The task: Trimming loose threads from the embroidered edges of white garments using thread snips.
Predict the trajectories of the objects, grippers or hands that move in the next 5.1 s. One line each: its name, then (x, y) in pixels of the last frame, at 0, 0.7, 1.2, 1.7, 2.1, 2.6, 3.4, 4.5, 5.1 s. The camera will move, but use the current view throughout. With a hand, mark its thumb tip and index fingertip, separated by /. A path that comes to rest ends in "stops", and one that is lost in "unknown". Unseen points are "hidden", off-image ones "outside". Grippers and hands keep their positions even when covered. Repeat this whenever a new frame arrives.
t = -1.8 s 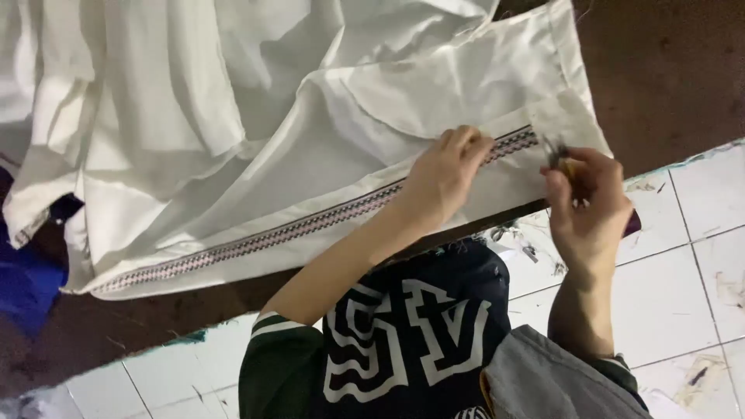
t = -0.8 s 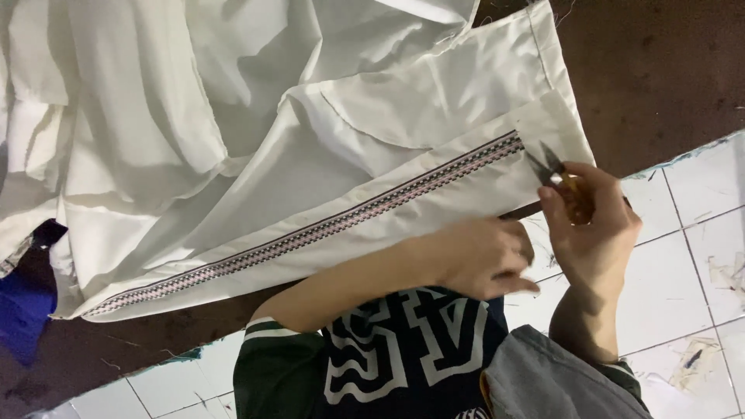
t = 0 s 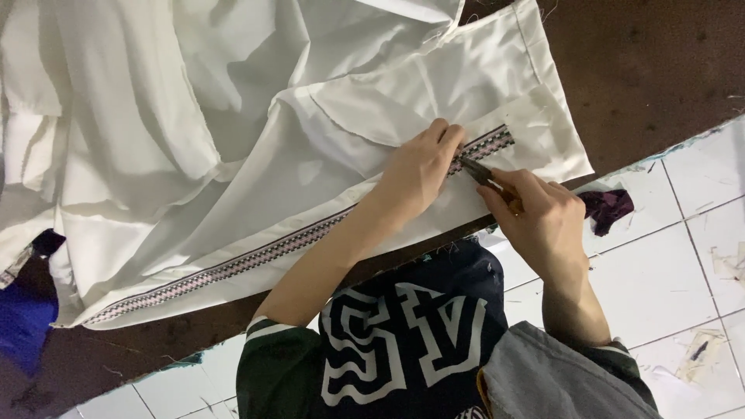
thread snips with amber handle: (491, 182) (486, 177) (556, 170) (564, 176) (527, 180) (503, 163) (507, 170) (531, 160) (523, 161)
left hand: (441, 155)/(454, 150) (436, 160)/(454, 147) (467, 175)/(501, 158) (492, 217)/(504, 218) (486, 171)/(504, 158) (464, 143)/(466, 132) (466, 144)/(465, 145) (476, 133)/(473, 135) (472, 134)/(475, 131)
right hand: (484, 190)/(495, 173) (480, 184)/(492, 175) (537, 179)/(565, 157) (546, 184)/(572, 164) (506, 190)/(533, 166) (493, 166)/(511, 154) (495, 178)/(513, 164) (515, 167)/(541, 156) (504, 169)/(532, 159)

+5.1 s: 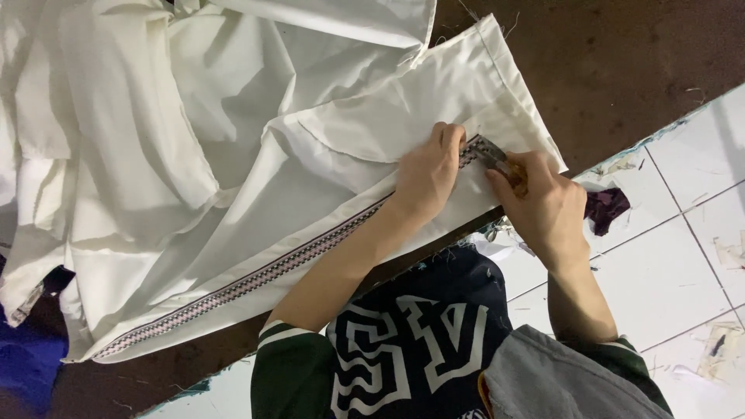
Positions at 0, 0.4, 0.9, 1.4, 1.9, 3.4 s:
white garment with embroidered trim: (244, 169) (245, 170) (246, 171) (245, 170) (243, 166) (256, 157)
thread snips with amber handle: (504, 165) (500, 165) (513, 172) (498, 166) (619, 130) (547, 136)
left hand: (453, 144)/(455, 142) (458, 151)/(459, 142) (451, 147)/(455, 143) (454, 137)/(459, 139) (563, 305)/(557, 271) (508, 127)/(511, 122)
right hand: (486, 174)/(512, 163) (486, 171)/(509, 159) (501, 182)/(521, 166) (488, 170)/(499, 160) (591, 135)/(629, 111) (543, 148)/(545, 135)

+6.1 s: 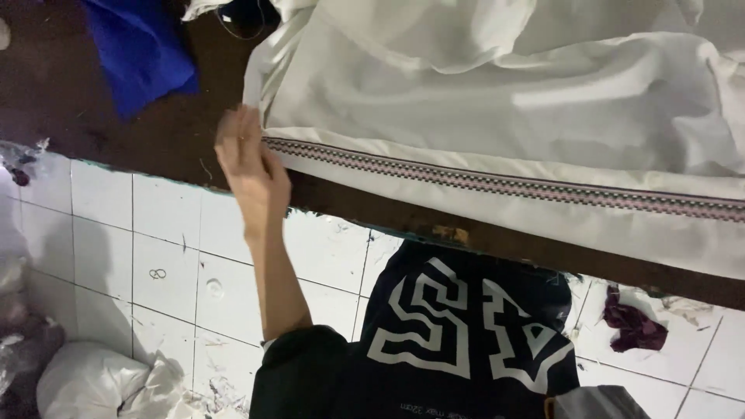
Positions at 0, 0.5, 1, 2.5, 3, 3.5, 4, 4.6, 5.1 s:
white garment with embroidered trim: (512, 87) (509, 93) (503, 131) (473, 99) (496, 104) (500, 105) (488, 108) (481, 108) (482, 111)
thread snips with amber handle: hidden hidden outside hidden (721, 250) (612, 277) (602, 270) (636, 258) (615, 272)
left hand: (262, 145)/(262, 111) (241, 124)/(252, 115) (227, 212)/(227, 198) (439, 184)/(429, 150) (552, 249)/(563, 251) (561, 237)/(560, 242) (552, 239)/(560, 235) (537, 230)/(542, 231) (533, 229)/(538, 237)

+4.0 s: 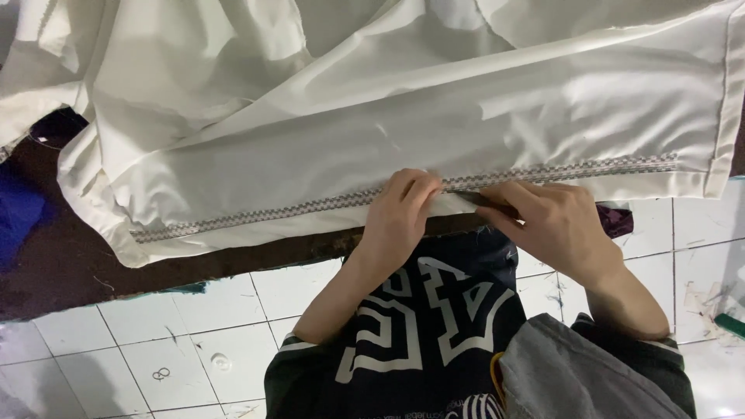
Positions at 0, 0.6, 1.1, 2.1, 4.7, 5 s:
white garment with embroidered trim: (326, 99) (326, 100) (326, 103) (319, 109) (328, 45) (321, 38)
thread snips with amber handle: (489, 203) (514, 177) (501, 199) (438, 212) hidden (396, 196)
left hand: (436, 193)/(439, 187) (426, 190)/(429, 189) (420, 190)/(426, 197) (414, 188)/(414, 196) (129, 272)/(112, 273) (156, 167)/(118, 141)
right hand: (480, 211)/(488, 196) (494, 194)/(514, 159) (488, 210)/(498, 180) (436, 214)/(441, 205) unknown

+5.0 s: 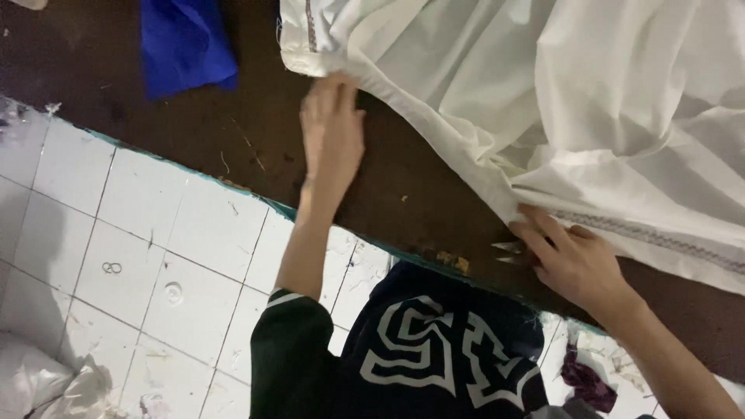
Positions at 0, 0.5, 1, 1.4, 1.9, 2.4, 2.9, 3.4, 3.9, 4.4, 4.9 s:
white garment with embroidered trim: (559, 111) (582, 128) (595, 120) (601, 127) (621, 147) (587, 139) (583, 136) (570, 137) (570, 142) (579, 146) (586, 146)
thread snips with amber handle: (521, 254) (604, 251) (699, 249) outside outside (705, 266) (593, 244) (596, 242) (598, 244) (595, 244) (601, 243)
left hand: (357, 113)/(357, 80) (370, 135)/(371, 113) (411, 149)/(410, 148) (485, 175)/(483, 152) (438, 173)/(405, 187) (482, 171)/(476, 165) (540, 166)/(532, 173) (528, 212)/(521, 208) (525, 214)/(525, 220) (553, 219)/(548, 224) (552, 192)/(548, 198)
right hand: (539, 255)/(518, 227) (673, 297)/(653, 289) outside outside outside (685, 245)/(689, 262) (584, 244)/(595, 239) stops

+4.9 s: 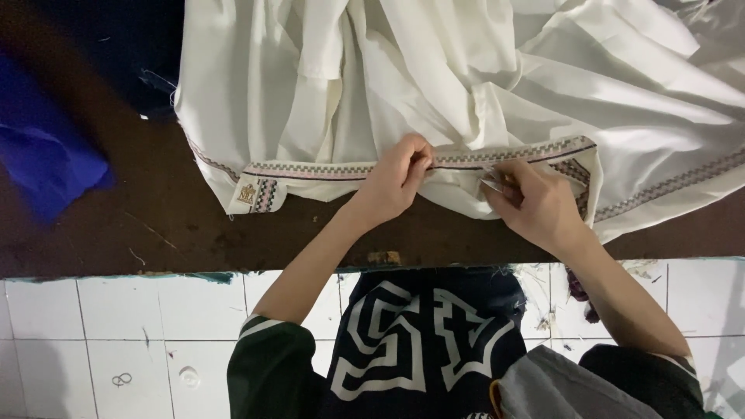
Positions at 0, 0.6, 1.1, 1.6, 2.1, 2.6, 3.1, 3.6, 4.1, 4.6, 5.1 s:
white garment with embroidered trim: (442, 102) (428, 102) (445, 96) (451, 90) (454, 91) (450, 92) (456, 92) (451, 94) (454, 97) (457, 91) (451, 94)
thread snips with amber handle: (501, 183) (470, 184) (573, 137) (563, 135) (555, 139) (552, 138) (552, 139) (551, 137) (552, 140) (555, 141) (541, 183)
left hand: (427, 159)/(427, 166) (430, 157)/(430, 162) (471, 191)/(472, 191) (494, 171)/(493, 178) (477, 154)/(476, 152) (493, 188)/(509, 173) (488, 159)/(489, 159) (490, 178)/(487, 181) (479, 162)/(476, 162) (488, 179)/(492, 167) (489, 163)/(482, 158)
right hand: (487, 188)/(497, 177) (462, 200)/(475, 185) (550, 144)/(563, 138) (531, 147)/(553, 136) (531, 149)/(550, 136) (529, 148)/(550, 134) (532, 147)/(551, 139) (531, 148)/(553, 136) (531, 151)/(551, 137) (530, 151)/(549, 139) (529, 198)/(539, 190)

